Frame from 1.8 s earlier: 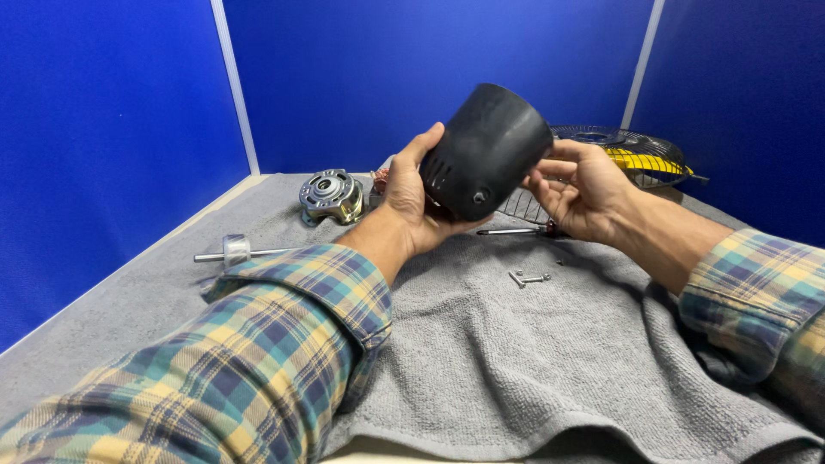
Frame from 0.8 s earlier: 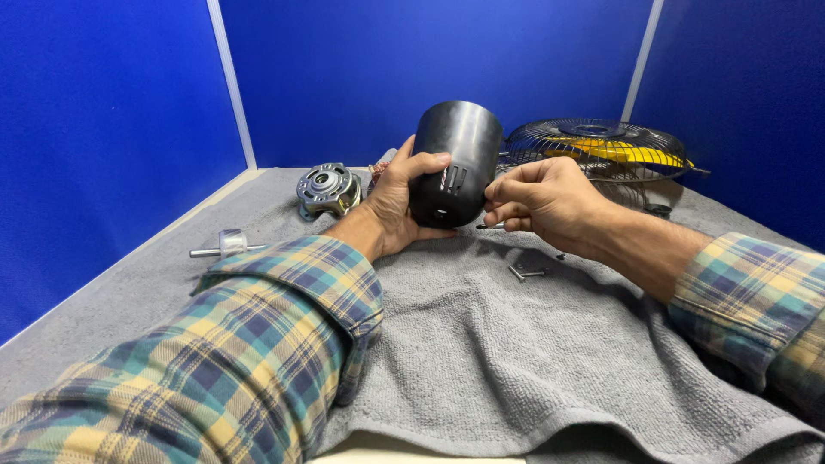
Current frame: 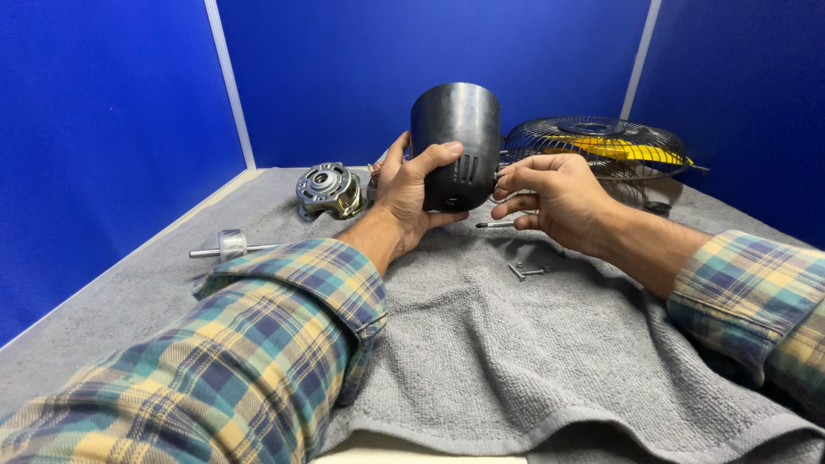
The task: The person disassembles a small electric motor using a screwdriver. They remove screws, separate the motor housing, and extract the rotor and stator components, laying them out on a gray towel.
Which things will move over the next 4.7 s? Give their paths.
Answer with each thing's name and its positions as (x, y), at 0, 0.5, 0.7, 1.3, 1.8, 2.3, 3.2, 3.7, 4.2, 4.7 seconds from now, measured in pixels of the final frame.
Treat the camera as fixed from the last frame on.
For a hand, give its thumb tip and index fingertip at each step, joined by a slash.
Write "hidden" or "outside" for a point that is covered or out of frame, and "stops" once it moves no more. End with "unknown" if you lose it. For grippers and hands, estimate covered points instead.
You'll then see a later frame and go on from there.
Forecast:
black plastic motor housing: (456, 144) (456, 145) (456, 143) (469, 155) (449, 187) (444, 204) stops
left hand: (456, 148)/(423, 127) (458, 150)/(414, 130) (457, 147)/(413, 129) (447, 127)/(440, 124) (458, 209)/(459, 204) stops
right hand: (507, 177)/(502, 180) (508, 175)/(501, 176) (512, 173)/(502, 171) (517, 175)/(510, 182) (507, 180)/(500, 178) (500, 186)/(498, 197) stops

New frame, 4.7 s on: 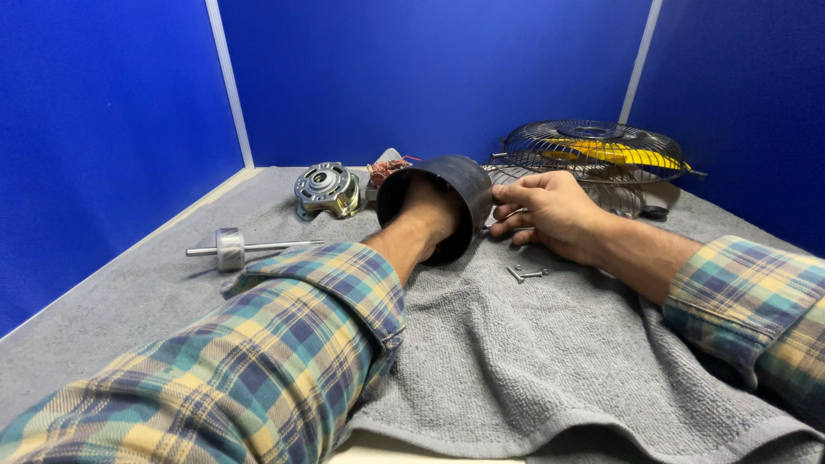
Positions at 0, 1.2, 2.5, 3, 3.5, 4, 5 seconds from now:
right hand: (498, 195)/(496, 199) (501, 196)/(498, 196) (495, 198)/(489, 196) (502, 204)/(504, 199) (502, 198)/(503, 192) (506, 198)/(499, 192) (515, 194)/(510, 189)

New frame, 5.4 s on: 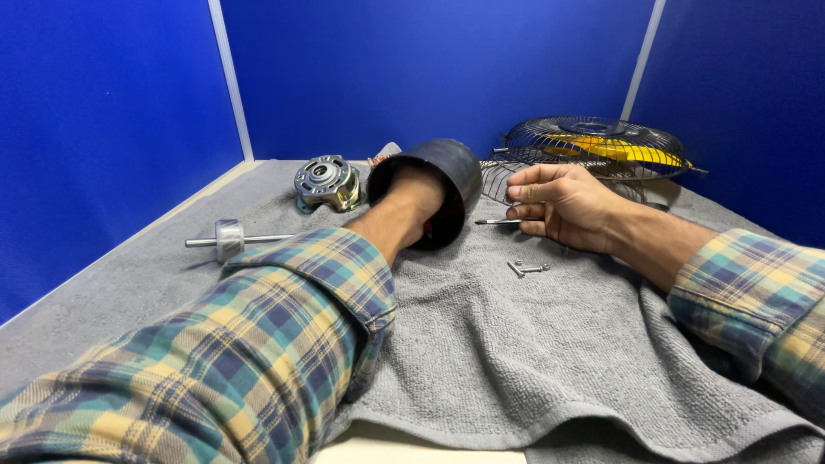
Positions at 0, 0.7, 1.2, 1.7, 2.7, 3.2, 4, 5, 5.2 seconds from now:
black plastic motor housing: (429, 192) (444, 190) (482, 175) (448, 156) stops
small toggle switch with red wires: hidden hidden (475, 166) (451, 195) (479, 190) (481, 188) (485, 193) stops
small metal nut: (507, 189) hidden hidden (500, 186) (497, 183) (490, 186) (491, 190) stops
left hand: (450, 192)/(449, 187) (459, 179)/(468, 178) (485, 138)/(494, 149) (455, 175)/(461, 184) (474, 181)/(482, 178) (476, 177)/(484, 176) (481, 183)/(486, 181) stops
right hand: (516, 191)/(511, 184) (497, 227)/(465, 209) (522, 198)/(510, 190) (504, 187)/(502, 166) (510, 180)/(504, 177) (502, 184)/(492, 183) (500, 189)/(493, 185) (495, 188)/(496, 210) (503, 183)/(498, 198)

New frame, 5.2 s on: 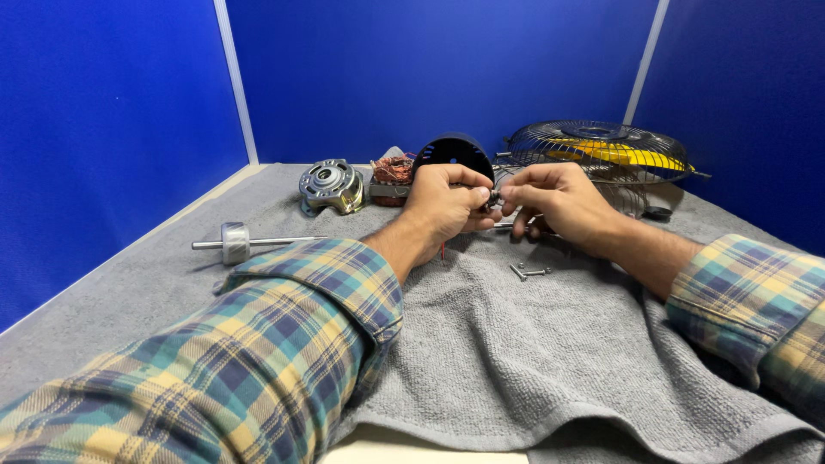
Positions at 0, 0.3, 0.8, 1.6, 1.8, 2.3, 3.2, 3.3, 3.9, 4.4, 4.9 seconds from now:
right hand: (507, 186)/(502, 201) (501, 185)/(504, 217) (527, 151)/(503, 200) (531, 147)/(503, 202) (532, 146)/(505, 202) (497, 196)/(497, 216) (502, 192)/(498, 214) (505, 184)/(499, 213) (499, 192)/(497, 215) (498, 194)/(496, 217) (503, 191)/(498, 206)

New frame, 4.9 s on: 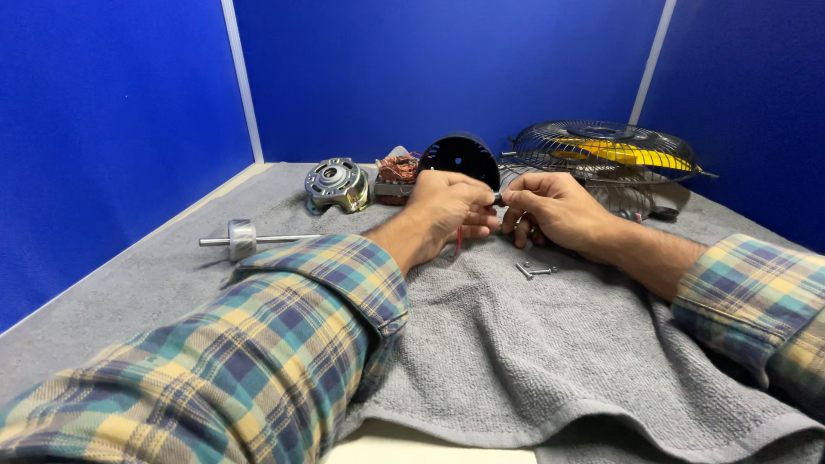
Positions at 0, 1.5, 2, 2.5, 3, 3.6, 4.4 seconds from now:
black plastic motor housing: (459, 164) (459, 164) (459, 164) (459, 164) (488, 160) (516, 150) (265, 153)
small toggle switch with red wires: (495, 200) (501, 200) (436, 195) (365, 197) (296, 198) (296, 198) hidden
left hand: (493, 189)/(495, 195) (498, 200)/(497, 193) (438, 181)/(430, 194) (333, 157)/(306, 146) (441, 166)/(437, 166) (534, 167)/(480, 114) (323, 152)/(243, 102)
right hand: (508, 193)/(503, 208) (513, 191)/(507, 210) (512, 176)/(505, 212) (506, 200)/(509, 211) (550, 152)/(538, 165) (530, 196)/(548, 117) (524, 215)/(517, 199)

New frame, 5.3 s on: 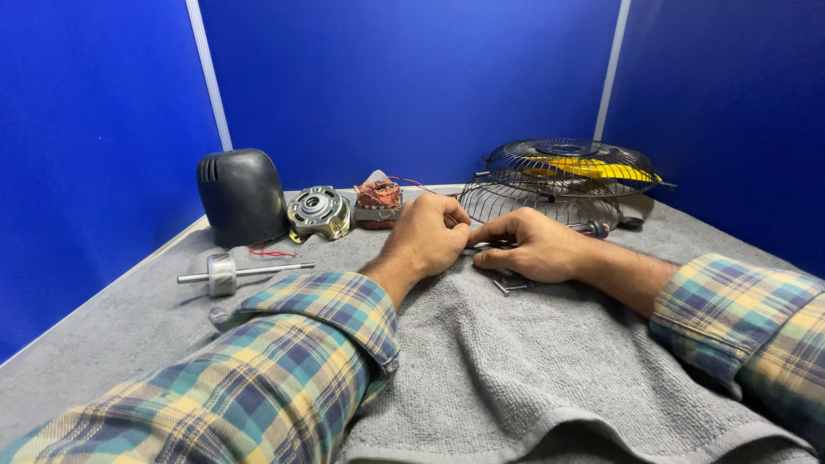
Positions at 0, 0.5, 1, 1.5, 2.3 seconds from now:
left hand: (462, 227)/(465, 223) (463, 232)/(466, 227) (462, 232)/(465, 228) (464, 232)/(467, 229) (483, 262)/(494, 244)
right hand: (477, 262)/(463, 245) (478, 261)/(464, 248) (478, 261)/(464, 250) (477, 261)/(465, 248) (488, 233)/(493, 216)

